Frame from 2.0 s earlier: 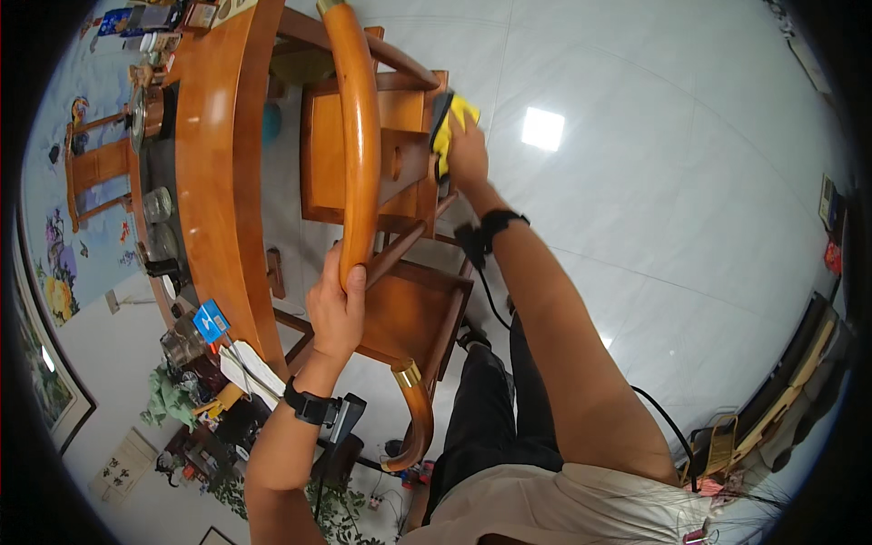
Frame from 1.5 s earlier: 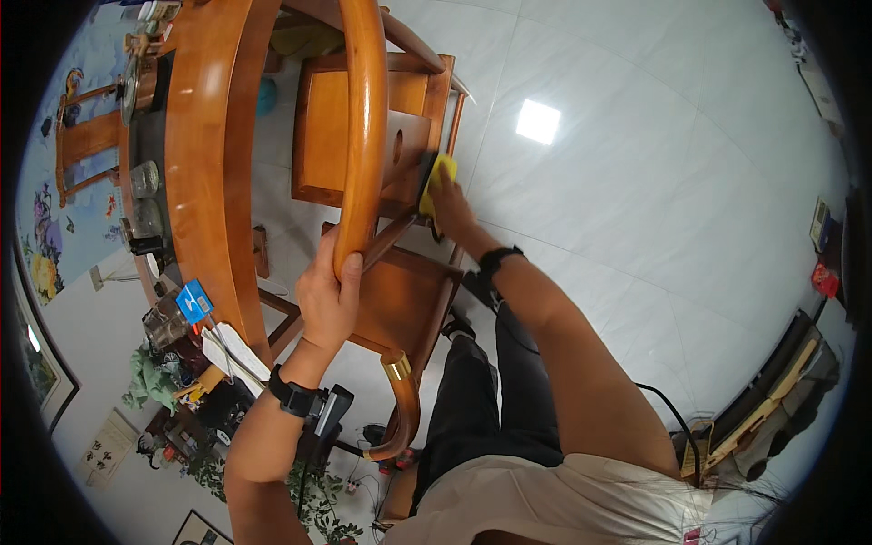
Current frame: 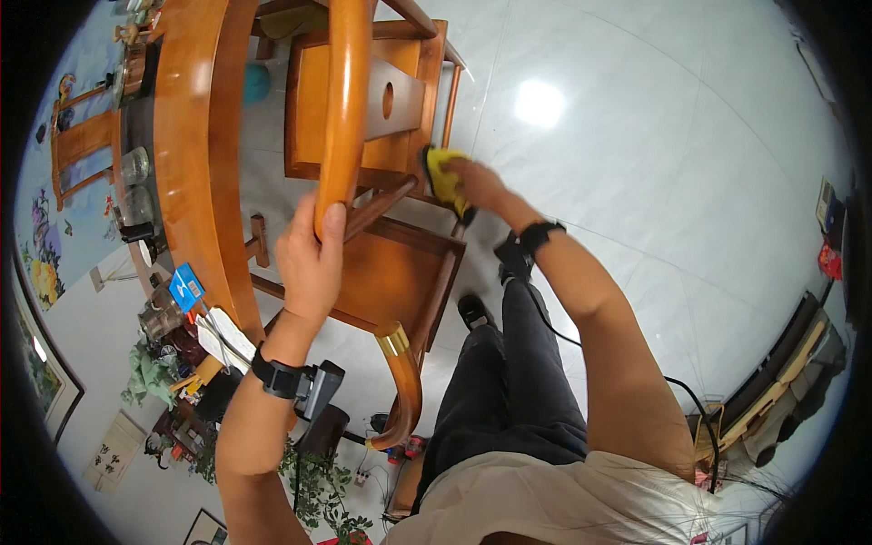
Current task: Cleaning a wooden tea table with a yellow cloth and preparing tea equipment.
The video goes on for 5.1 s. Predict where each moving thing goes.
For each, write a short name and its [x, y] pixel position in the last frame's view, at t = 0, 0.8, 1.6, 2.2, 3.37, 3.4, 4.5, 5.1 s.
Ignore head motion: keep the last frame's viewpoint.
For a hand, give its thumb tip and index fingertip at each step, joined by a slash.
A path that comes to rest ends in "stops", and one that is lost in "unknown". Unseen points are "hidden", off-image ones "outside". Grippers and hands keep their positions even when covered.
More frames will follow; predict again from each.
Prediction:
yellow and grey cleaning cloth: [446, 178] [460, 268] [452, 280] [461, 282] [446, 296] [451, 288] [426, 365] [381, 316]
left hand: [339, 205]/[330, 193] [412, 392]/[387, 362] [410, 407]/[386, 386] [410, 406]/[385, 387] [410, 403]/[388, 382] [419, 402]/[399, 380] [413, 402]/[388, 386] [415, 400]/[392, 382]
right hand: [457, 184]/[441, 165] [461, 282]/[450, 262] [449, 291]/[444, 274] [452, 296]/[447, 283] [428, 310]/[431, 282] [439, 297]/[442, 271] [418, 378]/[415, 360] [388, 330]/[359, 316]

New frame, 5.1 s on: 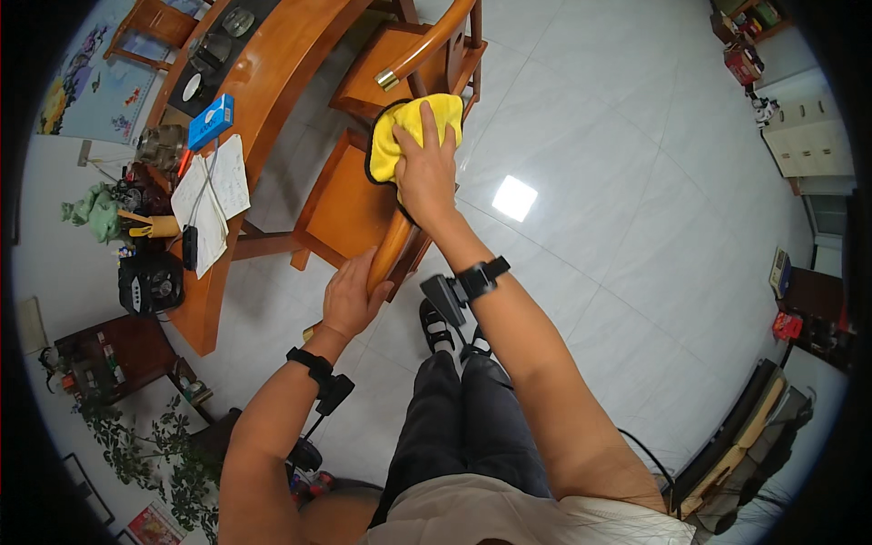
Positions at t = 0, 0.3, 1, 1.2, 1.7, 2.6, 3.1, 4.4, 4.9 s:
yellow and grey cleaning cloth: [413, 136] [403, 178] [418, 168] [438, 103] [470, 9] outside outside [480, 84] [465, 98]
left hand: [386, 285]/[373, 250] [385, 285]/[355, 235] [394, 290]/[365, 238] [396, 297]/[371, 246] [394, 292]/[375, 244] [430, 73]/[412, 68] [448, 65]/[430, 44] [466, 61]/[447, 54] [455, 63]/[436, 57]
right hand: [408, 159]/[398, 129] [394, 215]/[379, 188] [424, 206]/[402, 189] [445, 133]/[424, 110] [471, 23]/[452, 10] [479, 2]/outside [485, 1]/outside [470, 85]/[466, 81] [468, 97]/[456, 95]

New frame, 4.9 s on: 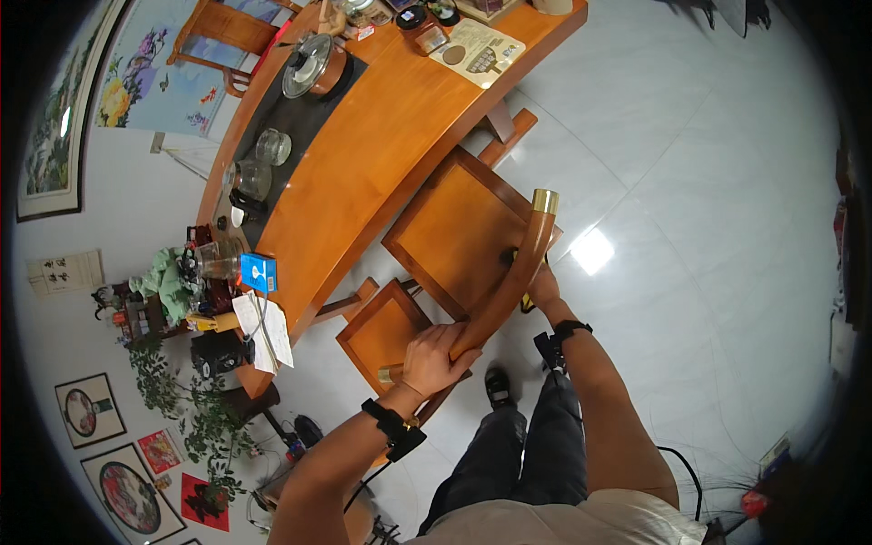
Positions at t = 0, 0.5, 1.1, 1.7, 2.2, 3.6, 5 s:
yellow and grey cleaning cloth: [525, 277] [573, 253] [433, 281] [324, 279] [401, 212] [325, 199] [358, 241]
left hand: [474, 352]/[462, 328] [492, 347]/[477, 316] [440, 327]/[430, 304] [317, 342]/[317, 332] [343, 297]/[311, 271] [337, 299]/[330, 268] [348, 296]/[335, 262]
right hand: [527, 279]/[518, 268] [575, 264]/[581, 233] [457, 292]/[431, 271] [338, 301]/[306, 303] [428, 229]/[424, 229] [324, 219]/[306, 203] [383, 240]/[353, 260]

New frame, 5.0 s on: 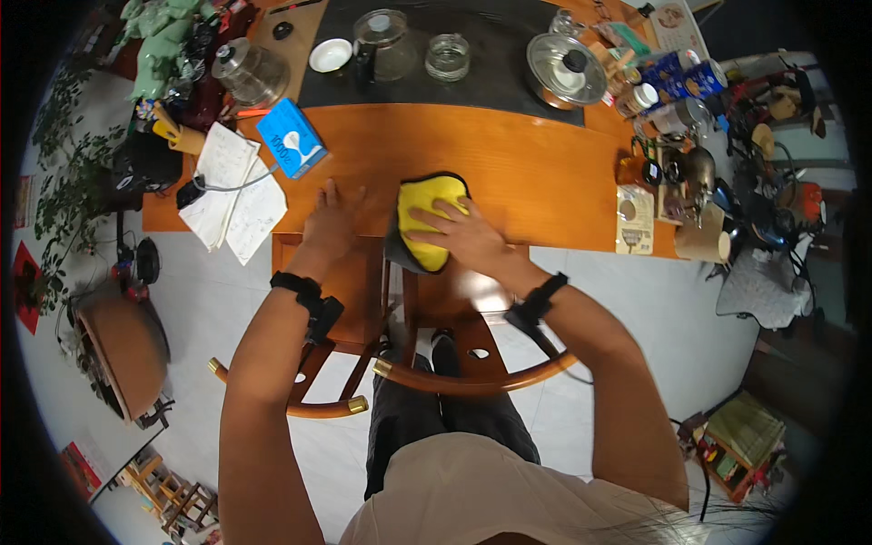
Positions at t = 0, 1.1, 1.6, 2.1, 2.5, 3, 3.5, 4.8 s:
yellow and grey cleaning cloth: [428, 221] [567, 161] [549, 252] [652, 267] [641, 248] [648, 249] [656, 249] [591, 202]
flat beige snack packet: [634, 219] [634, 219] [634, 219] [634, 219] [634, 219] [620, 200] [612, 216] [490, 203]
left hand: [350, 235]/[364, 192] [338, 237]/[347, 182] [337, 229]/[341, 175] [380, 243]/[389, 206] [542, 263]/[559, 231] [593, 246]/[609, 219] [597, 244]/[606, 226] [435, 194]/[415, 156]
right hand: [448, 241]/[410, 233] [557, 183]/[553, 147] [548, 261]/[528, 249] [652, 280]/[657, 256] [642, 264]/[649, 238] [646, 266]/[654, 239] [652, 274]/[667, 244] [580, 251]/[583, 221]

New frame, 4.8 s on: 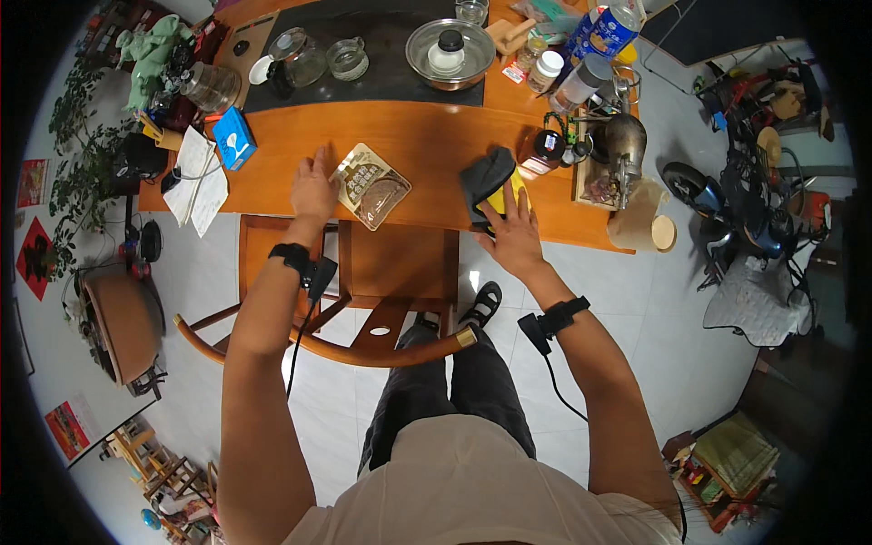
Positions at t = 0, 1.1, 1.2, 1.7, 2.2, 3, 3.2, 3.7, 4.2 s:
yellow and grey cleaning cloth: [492, 184] [479, 189] [481, 200] [463, 128] [513, 226] [549, 233] [532, 224] [547, 232] [619, 277]
right hand: [478, 235]/[483, 203] [482, 234]/[474, 205] [482, 248]/[477, 217] [455, 174]/[455, 141] [535, 261]/[515, 247] [560, 266]/[546, 250] [543, 260]/[527, 242] [549, 268]/[538, 247] [608, 306]/[624, 287]

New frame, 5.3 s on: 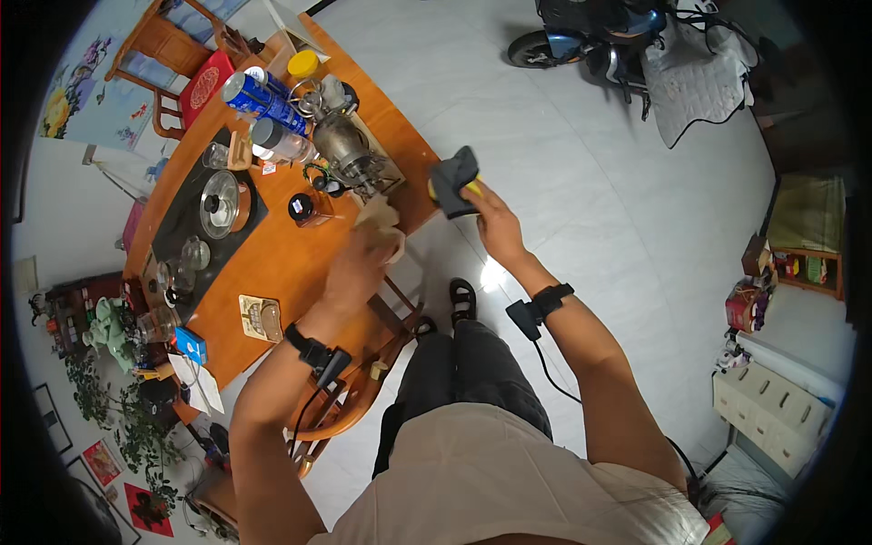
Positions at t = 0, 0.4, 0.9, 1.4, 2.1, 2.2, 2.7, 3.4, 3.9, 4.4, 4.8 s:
yellow and grey cleaning cloth: [455, 181] [422, 147] [434, 191] [445, 207] [469, 151] [498, 137] [408, 133] [400, 124] [371, 91] [441, 179] [434, 175]
beige cylindrical container with strap: [380, 229] [341, 228] [343, 222] [343, 219] [345, 220] [340, 226] [334, 222] stops
left hand: [383, 263]/[397, 237] [343, 249]/[341, 219] [345, 238]/[339, 206] [347, 231]/[341, 200] [344, 238]/[336, 203] [342, 246]/[330, 211] [356, 271]/[341, 237] [413, 248]/[400, 221] [400, 269]/[401, 229] [406, 278]/[403, 225] [402, 271]/[399, 228]
right hand: [484, 217]/[466, 190] [443, 172]/[423, 154] [442, 223]/[431, 201] [457, 230]/[455, 221] [489, 171]/[478, 164] [509, 143]/[494, 133] [432, 148]/[411, 137] [423, 150]/[400, 129] [381, 107]/[373, 89] [466, 202]/[445, 185] [458, 200]/[433, 193]

